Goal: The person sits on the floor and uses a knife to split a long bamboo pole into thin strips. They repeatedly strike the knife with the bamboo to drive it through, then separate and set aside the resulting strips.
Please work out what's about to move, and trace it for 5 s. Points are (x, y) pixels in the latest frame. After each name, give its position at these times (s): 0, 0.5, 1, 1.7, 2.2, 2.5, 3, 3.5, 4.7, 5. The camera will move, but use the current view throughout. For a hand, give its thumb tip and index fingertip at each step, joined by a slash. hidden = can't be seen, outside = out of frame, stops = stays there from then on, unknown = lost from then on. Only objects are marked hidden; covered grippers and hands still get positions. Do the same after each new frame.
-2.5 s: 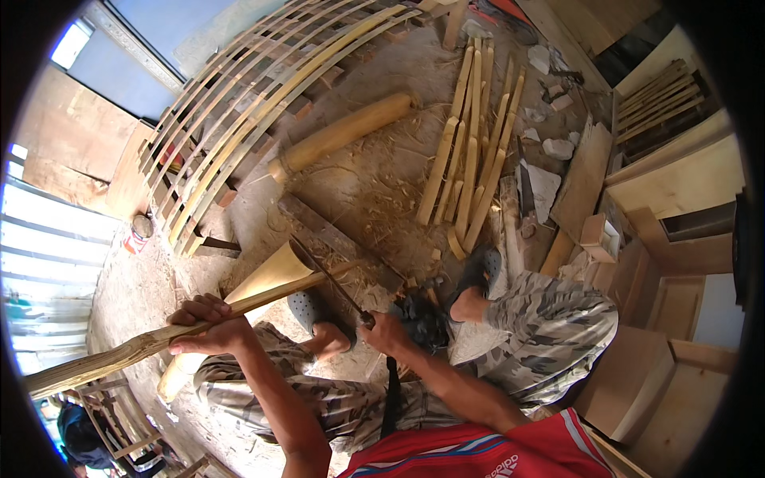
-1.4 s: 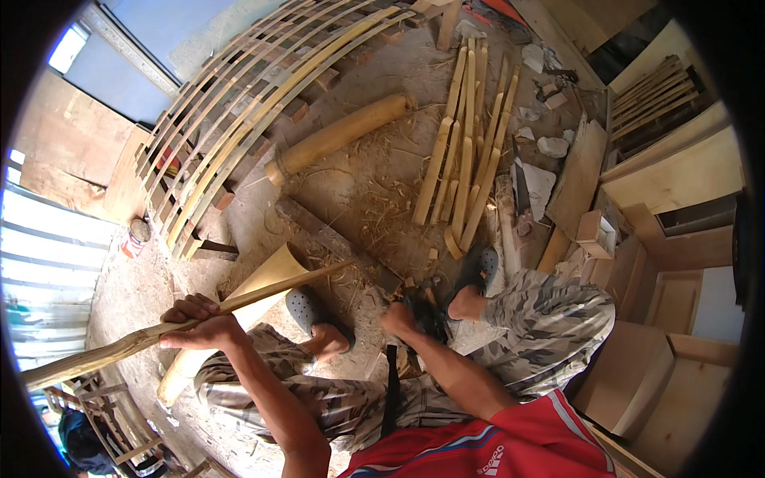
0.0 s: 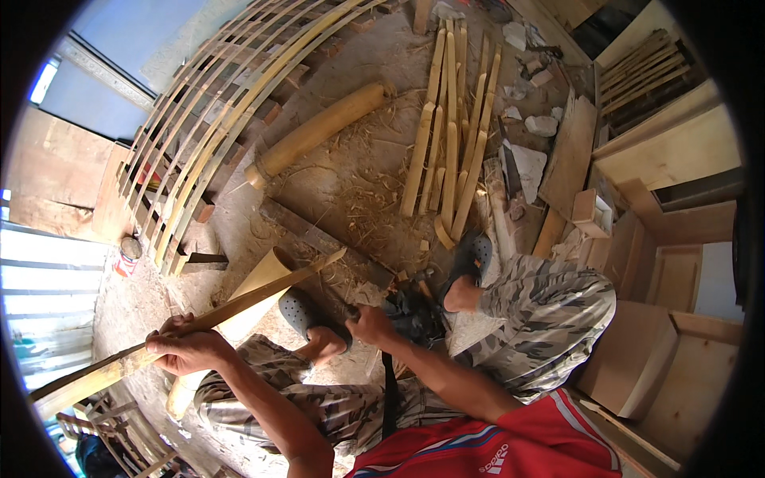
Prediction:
long bamboo strip: (209, 320) (213, 317) (226, 316) (226, 318) (227, 320) (224, 321) (222, 322) (222, 321) (221, 313) (221, 310)
machete with wooden handle: (325, 292) (277, 290) (285, 291) (256, 311) (289, 310) (279, 313) (298, 313) (350, 277) (346, 285) (316, 290)
left hand: (144, 348)/(159, 327) (144, 359)/(170, 324) (149, 351)/(182, 322) (154, 350)/(187, 321) (153, 351)/(185, 324) (151, 350)/(182, 325) (150, 349)/(181, 327) (151, 345)/(180, 325) (149, 340)/(181, 322) (148, 336)/(181, 318)
right hand: (348, 320)/(356, 313) (321, 328)/(331, 315) (329, 335)/(337, 319) (319, 350)/(323, 334) (343, 339)/(346, 329) (340, 350)/(344, 336) (352, 335)/(359, 323) (378, 316)/(385, 313) (366, 308)/(372, 300) (351, 319)/(354, 309)

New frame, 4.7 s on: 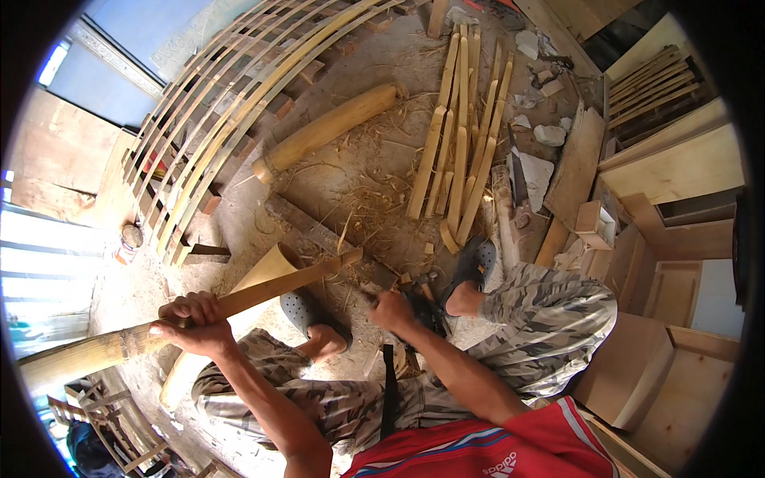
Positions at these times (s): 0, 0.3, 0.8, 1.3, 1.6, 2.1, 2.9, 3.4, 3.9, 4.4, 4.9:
machete with wooden handle: (349, 283) (320, 287) (336, 284) (341, 280) (352, 276) (354, 270) (351, 290) (377, 280) (379, 282) (301, 289) (348, 290)
left hand: (149, 330)/(183, 313) (148, 326)/(184, 309) (148, 330)/(182, 312) (151, 335)/(187, 317) (154, 347)/(191, 329) (150, 336)/(187, 323) (151, 332)/(185, 320) (148, 331)/(181, 321) (148, 329)/(179, 320) (148, 353)/(166, 310) (161, 353)/(180, 319)
right hand: (368, 308)/(375, 300) (353, 318)/(357, 308) (365, 313)/(373, 308) (364, 311)/(372, 306) (373, 311)/(380, 312) (383, 310)/(391, 310) (371, 314)/(378, 312) (380, 316)/(389, 316) (389, 322)/(398, 323) (338, 332)/(350, 325) (364, 320)/(372, 317)

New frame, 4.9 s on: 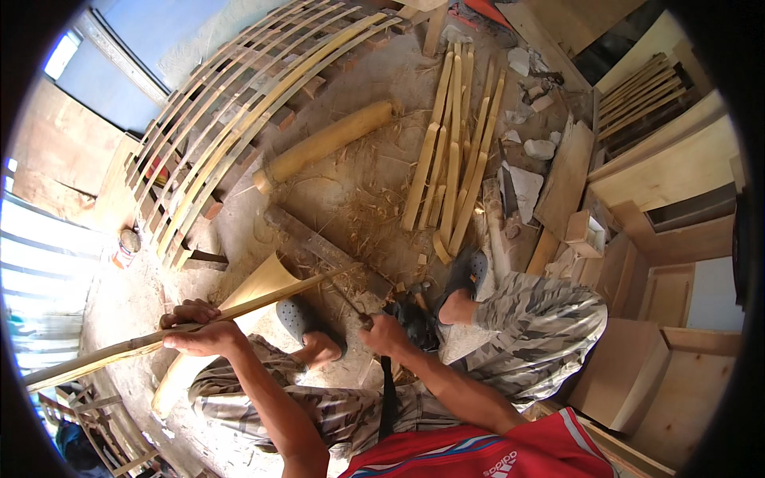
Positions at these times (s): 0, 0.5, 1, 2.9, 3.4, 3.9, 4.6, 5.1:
machete with wooden handle: (344, 298) (341, 307) (337, 312) (366, 306) (362, 290) (364, 286) (330, 290) (296, 307)
left hand: (161, 345)/(181, 314) (164, 338)/(187, 318) (165, 334)/(194, 320) (158, 337)/(182, 323) (158, 333)/(184, 318) (153, 332)/(181, 319) stops
right hand: (360, 327)/(368, 325) (353, 334)/(356, 325) (349, 339)/(355, 331) (370, 341)/(379, 336) (373, 330)/(382, 329) (380, 324)/(389, 321) (360, 327)/(367, 320) (351, 340)/(355, 327)

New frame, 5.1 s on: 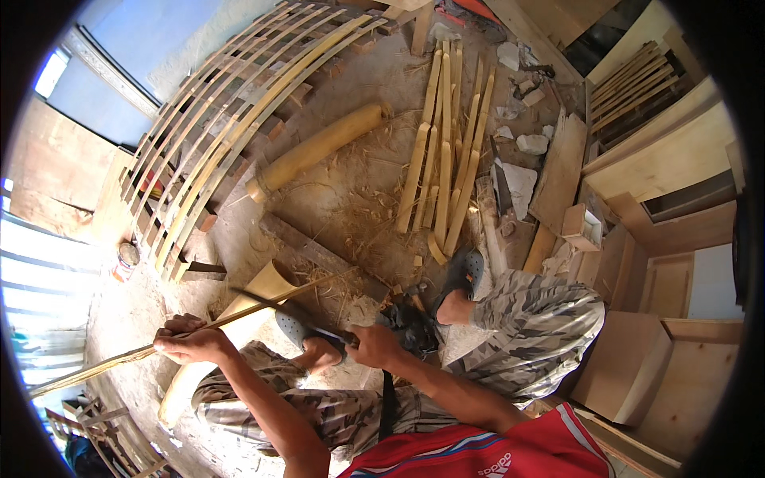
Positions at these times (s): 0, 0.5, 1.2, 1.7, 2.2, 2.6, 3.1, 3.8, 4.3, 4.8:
long bamboo strip: (215, 324) (218, 321) (220, 321) (220, 318) (221, 317) (223, 319) (227, 318) (229, 316) stops
machete with wooden handle: (294, 314) (303, 310) (356, 294) (348, 289) (367, 295) (358, 307) (348, 287) (343, 289) (366, 300) (371, 300)
left hand: (152, 346)/(177, 335) (154, 344)/(179, 330) (157, 348)/(177, 324) (156, 354)/(180, 321) (156, 350)/(181, 315) (157, 352)/(181, 321) (162, 359)/(185, 322) (161, 357)/(185, 317) (157, 357)/(182, 319) (152, 351)/(189, 319)
right hand: (350, 344)/(354, 331) (358, 339)/(363, 323) (374, 328)/(382, 326) (367, 333)/(376, 328) (376, 333)/(385, 333) (366, 332)/(373, 332) (364, 325)/(372, 327) (363, 327)/(371, 327) (372, 326)/(382, 326) (385, 332)/(389, 321)

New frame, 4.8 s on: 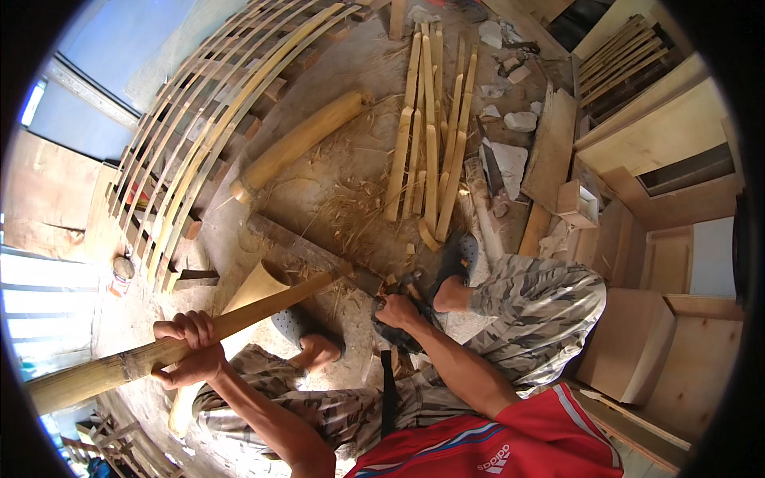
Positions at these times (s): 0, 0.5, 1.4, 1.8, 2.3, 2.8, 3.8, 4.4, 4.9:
long bamboo strip: (220, 326) (221, 331) (225, 333) (222, 333) (211, 335) (210, 338) (208, 335) (204, 341) (201, 337)
machete with wooden handle: (362, 293) (347, 292) (335, 293) (367, 286) (359, 285) (350, 283) (344, 292) (282, 305) (323, 289)
left hand: (146, 371)/(177, 335) (147, 376)/(183, 338) (151, 376)/(188, 340) (152, 371)/(183, 334) (150, 385)/(171, 347) (148, 385)/(176, 348) (150, 378)/(170, 347) (150, 378)/(175, 353) (149, 372)/(173, 347)
right hand: (379, 325)/(383, 313) (369, 317)/(373, 307) (370, 317)/(383, 323) (388, 319)/(396, 323) (379, 315)/(387, 308) (376, 308)/(386, 310) (358, 323)/(368, 320) (330, 330)/(336, 322) (348, 320)/(356, 313)

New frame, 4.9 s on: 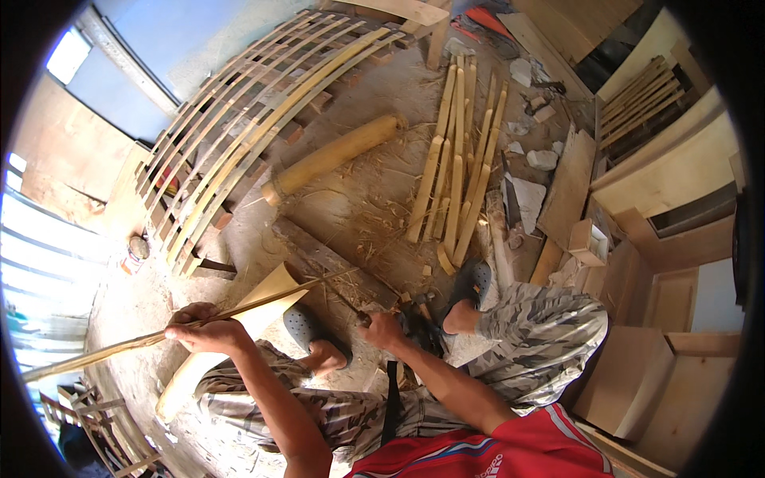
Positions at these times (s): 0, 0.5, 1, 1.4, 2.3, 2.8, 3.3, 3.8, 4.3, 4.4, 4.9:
long bamboo strip: (222, 317) (220, 321) (280, 290) (356, 246) (384, 202) (382, 188) (170, 79) (59, 251) (110, 255) (138, 252) (192, 278)
machete with wooden handle: (341, 298) (383, 294) (487, 193) (539, 125) (595, 137) (566, 114) (523, 124) (481, 123) (470, 133) (454, 133) (349, 237)
left hand: (162, 340)/(191, 322) (163, 348)/(187, 320) (203, 324)/(225, 301) (220, 295)/(243, 282) (277, 251)/(294, 258) (399, 195)/(373, 170) (189, 38)/(209, 88) unknown
right hand: (361, 330)/(369, 325) (391, 310)/(401, 320) (459, 221)/(456, 223) (501, 191)/(507, 191) (527, 154)/(539, 152) (486, 142)/(491, 141) (481, 140)/(475, 139) (448, 153)/(441, 153) (438, 165)/(434, 167) (424, 175)/(422, 179) (344, 273)/(360, 263)

